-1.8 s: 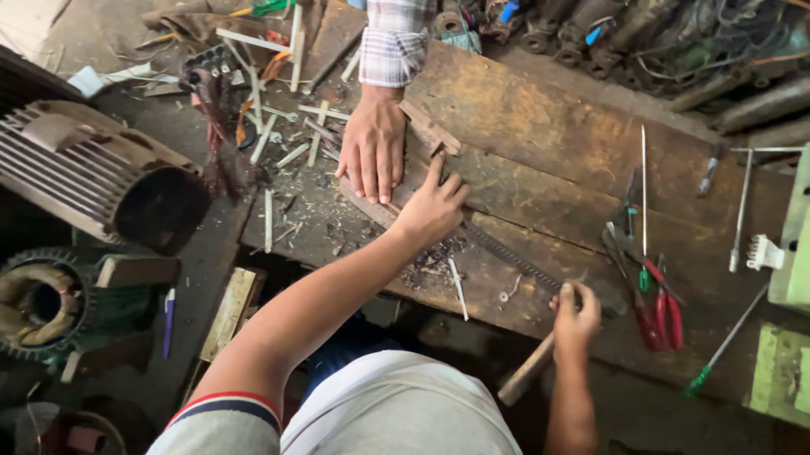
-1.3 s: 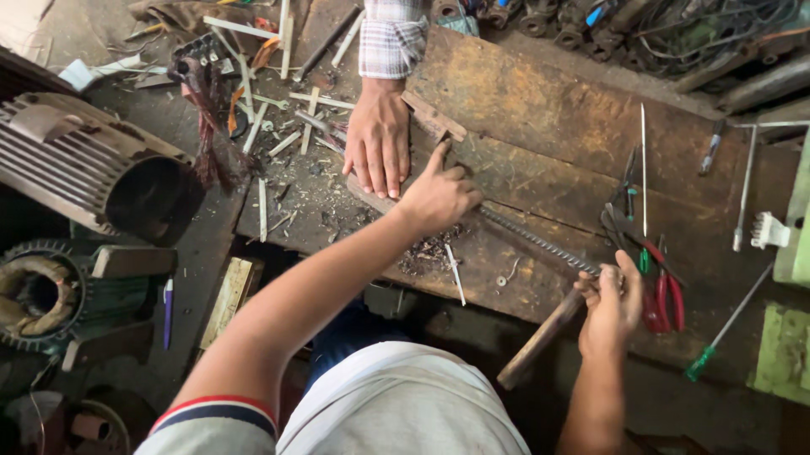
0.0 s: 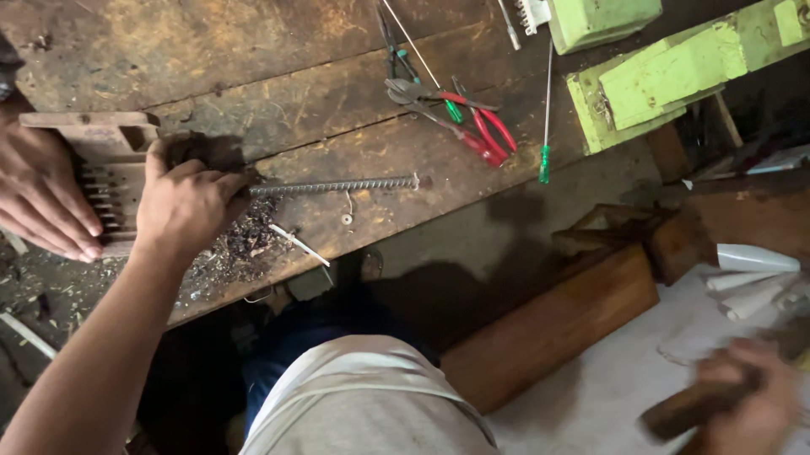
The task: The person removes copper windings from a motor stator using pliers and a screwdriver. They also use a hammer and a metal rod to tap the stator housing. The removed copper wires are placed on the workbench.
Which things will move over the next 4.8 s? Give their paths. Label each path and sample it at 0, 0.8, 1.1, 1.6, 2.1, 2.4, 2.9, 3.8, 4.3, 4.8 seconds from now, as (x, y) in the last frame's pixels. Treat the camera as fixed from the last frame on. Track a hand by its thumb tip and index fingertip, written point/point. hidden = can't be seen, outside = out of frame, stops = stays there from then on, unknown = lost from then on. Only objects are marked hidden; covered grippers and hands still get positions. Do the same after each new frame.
hammer with wooden handle: (747, 377) (727, 372) (700, 293) (622, 307) (479, 263) (468, 269) (712, 321) (689, 328) (453, 292) (486, 288)
forked metal rod: (304, 187) (285, 190) (289, 185) (268, 179) (271, 182) (255, 182) (260, 190) (243, 196) (228, 196) (237, 200)
small finned motor stator housing: (114, 181) (95, 182) (98, 183) (78, 188) (79, 188) (66, 194) (68, 192) (54, 191) (49, 192) (70, 187)
left hand: (246, 203)/(245, 180) (231, 200)/(230, 185) (232, 195)/(228, 182) (199, 188)/(200, 186) (187, 190)/(189, 189) (180, 190)/(193, 179) (200, 193)/(194, 192) (182, 192)/(171, 198) (164, 198)/(156, 199) (173, 199)/(165, 206)
right hand: (738, 346)/(721, 350) (684, 366)/(676, 359) (663, 277)/(663, 273) (602, 339)/(595, 342) (495, 269)/(491, 262) (479, 308)/(471, 295) (722, 284)/(717, 277) (691, 308)/(691, 318) (454, 309)/(448, 310) (544, 243)/(541, 241)

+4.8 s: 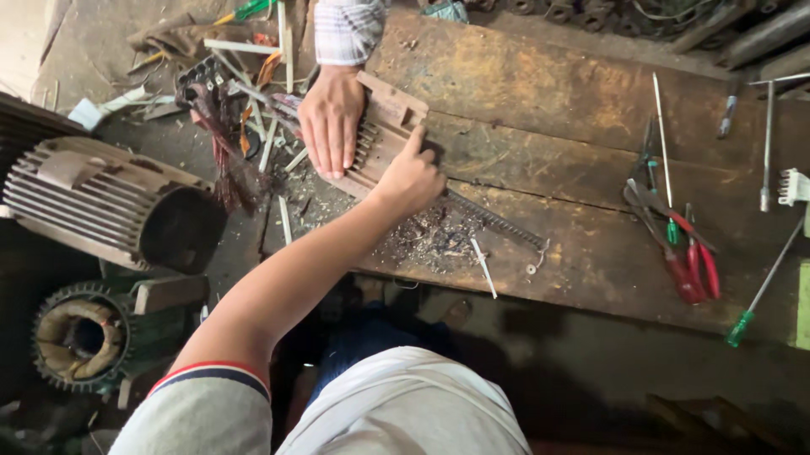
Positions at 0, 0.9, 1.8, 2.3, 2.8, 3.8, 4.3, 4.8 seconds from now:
hammer with wooden handle: (648, 408) (745, 448) (544, 313) (522, 294) (567, 252) (566, 261) stops
forked metal rod: (475, 209) (463, 203) (461, 201) (451, 204) (453, 193) (415, 181) (449, 201) (474, 214)
bundle of copper windings: (286, 107) (286, 107) (286, 107) (286, 107) (286, 107) (198, 33) (185, 12) (478, 103)
left hand: (434, 184)/(423, 186) (428, 182)/(419, 182) (430, 180)/(417, 177) (430, 181)/(420, 168) (437, 176)/(428, 173) (218, 54)/(174, 42) outside/(165, 9) (559, 177)/(552, 159)
right hand: (740, 403)/(735, 400) (711, 423)/(704, 430) (536, 328)/(534, 333) (514, 314)/(510, 314) (552, 301)/(576, 284) (416, 186)/(424, 176) (488, 228)/(502, 219) (563, 256)/(584, 211)

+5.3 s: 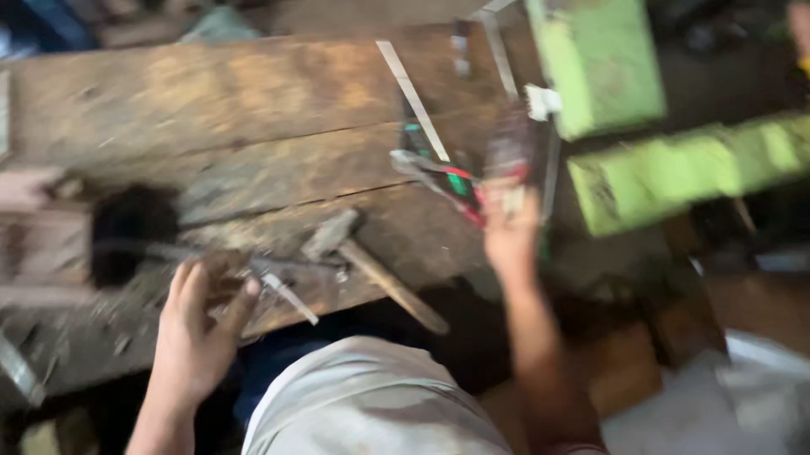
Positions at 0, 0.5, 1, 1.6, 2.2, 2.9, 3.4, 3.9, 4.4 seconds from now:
forked metal rod: (234, 263) (181, 260) (271, 258) (419, 263) (396, 202) (377, 182) stops
small finned motor stator housing: (51, 243) (51, 243) (24, 239) (106, 232) (221, 236) (192, 276) stops
bundle of copper windings: (509, 152) (496, 106) stops
red-handled flat screwdriver: (458, 202) (458, 202) (458, 202) (458, 202) (458, 202) (458, 202) (454, 200) (449, 220) (403, 256)
left hand: (259, 288)/(243, 261) (142, 335)/(119, 318) (64, 247)/(19, 217) (162, 232)/(143, 236) (124, 166)/(152, 190) (87, 322)/(67, 322) (118, 250)/(138, 245) (88, 317)/(43, 299) (100, 305)/(78, 287)
right hand: (491, 198)/(498, 189) (226, 267)/(222, 225) (303, 280)/(323, 257) (436, 304)/(456, 302) (421, 258)/(435, 250) (401, 240)/(412, 228) (444, 221)/(455, 198) (450, 260)/(457, 250) (396, 304)/(403, 284)

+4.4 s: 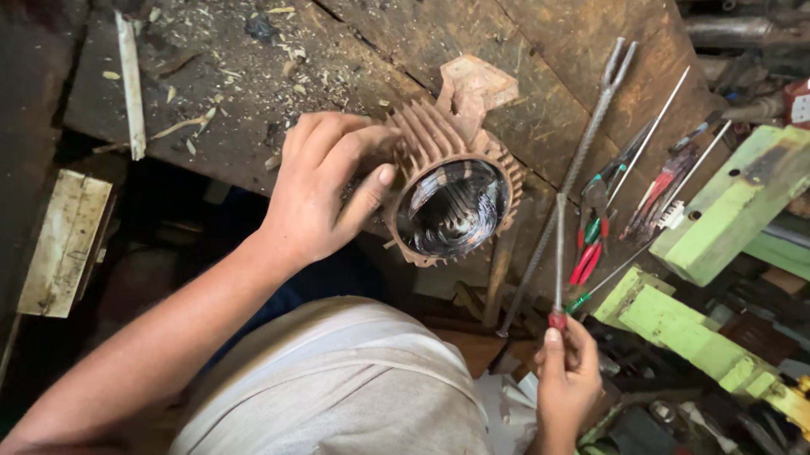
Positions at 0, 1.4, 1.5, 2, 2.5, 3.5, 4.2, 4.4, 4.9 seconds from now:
small finned motor stator housing: (449, 196) (448, 184) (450, 185) (453, 187) (455, 189) (461, 202) (436, 179) (445, 191) (447, 189)
red-handled flat screwdriver: (558, 284) (518, 328) (517, 314) (514, 301) (512, 276) (512, 273) (551, 170) stops
red-handled cable cutter: (592, 212) (592, 212) (592, 212) (592, 212) (592, 212) (592, 212) (592, 212) (591, 210) (615, 231)
left hand: (391, 173)/(391, 133) (439, 277)/(486, 142) (443, 274)/(489, 124) (452, 277)/(495, 130) (457, 272)/(503, 144) (487, 267)/(508, 162) (480, 211)/(473, 152) (471, 245)/(481, 197) (462, 276)/(453, 230)
right hand: (553, 334)/(563, 320) (531, 396)/(554, 371) (529, 389)/(551, 359) (525, 381)/(545, 338) (555, 346)/(546, 306) (547, 330)/(553, 302) (600, 247)/(623, 242) (587, 246)/(610, 255) (611, 270)/(616, 267)

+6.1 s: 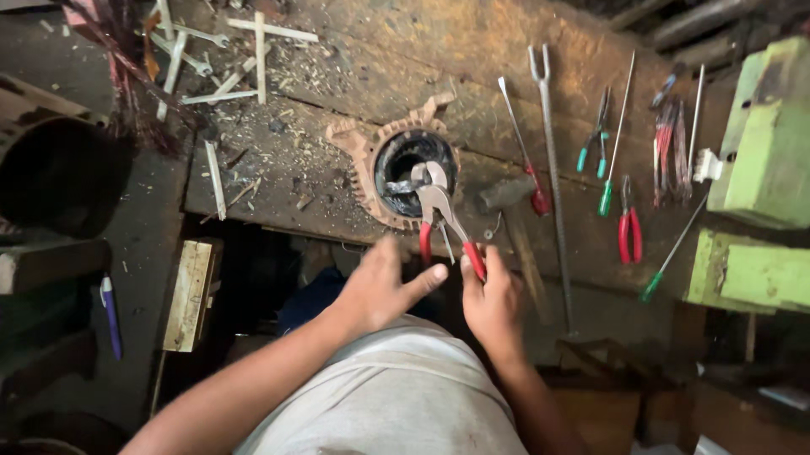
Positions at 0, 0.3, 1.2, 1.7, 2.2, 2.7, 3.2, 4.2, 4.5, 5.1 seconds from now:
red-handled cable cutter: (439, 212) (435, 211) (420, 205) (424, 210) (428, 211) (439, 217) (423, 213) (411, 214) (420, 217) (427, 227)
left hand: (442, 272)/(407, 252) (483, 278)/(425, 252) (461, 269)/(424, 251) (432, 247)/(400, 241) (449, 259)/(449, 248) (452, 254)/(450, 250) (468, 271)/(427, 248) (459, 268)/(410, 262) (442, 225)/(413, 194) (415, 219)/(402, 192)
right hand: (465, 262)/(470, 247) (445, 294)/(436, 278) (414, 275)/(411, 278) (432, 279)/(443, 258) (434, 264)/(438, 256) (463, 273)/(452, 278) (441, 262)/(430, 260) (408, 256)/(405, 252) (426, 267)/(436, 248) (457, 254)/(429, 255)

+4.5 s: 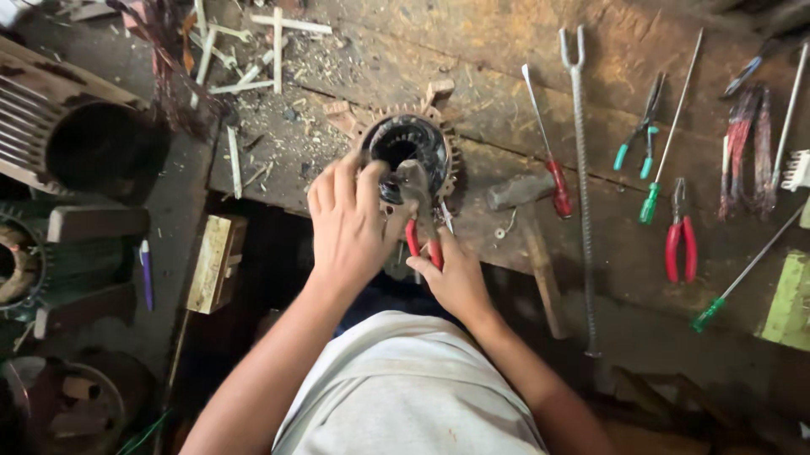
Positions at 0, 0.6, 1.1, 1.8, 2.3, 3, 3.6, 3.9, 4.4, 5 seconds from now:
red-handled flat screwdriver: (548, 149) (548, 149) (548, 149) (548, 149) (548, 149) (547, 254) (452, 246) (458, 260) (510, 268) (478, 256)
red-handled cable cutter: (419, 209) (421, 219) (415, 219) (626, 247) stops
left hand: (414, 214)/(385, 181) (396, 207)/(381, 178) (400, 206)/(379, 180) (400, 193)/(382, 154) (462, 150)/(453, 136) (394, 78)/(378, 76) (401, 104)/(391, 106) (400, 102)/(391, 105) (400, 105)/(391, 104) (396, 95)/(388, 91)
right hand: (413, 259)/(428, 240) (438, 247)/(416, 247) (408, 250)/(394, 266) (603, 256)/(637, 253) (576, 199)/(598, 178) (563, 297)/(577, 271) (453, 302)/(459, 265) (447, 316)/(466, 279) (521, 308)/(522, 281) (482, 297)/(501, 266)

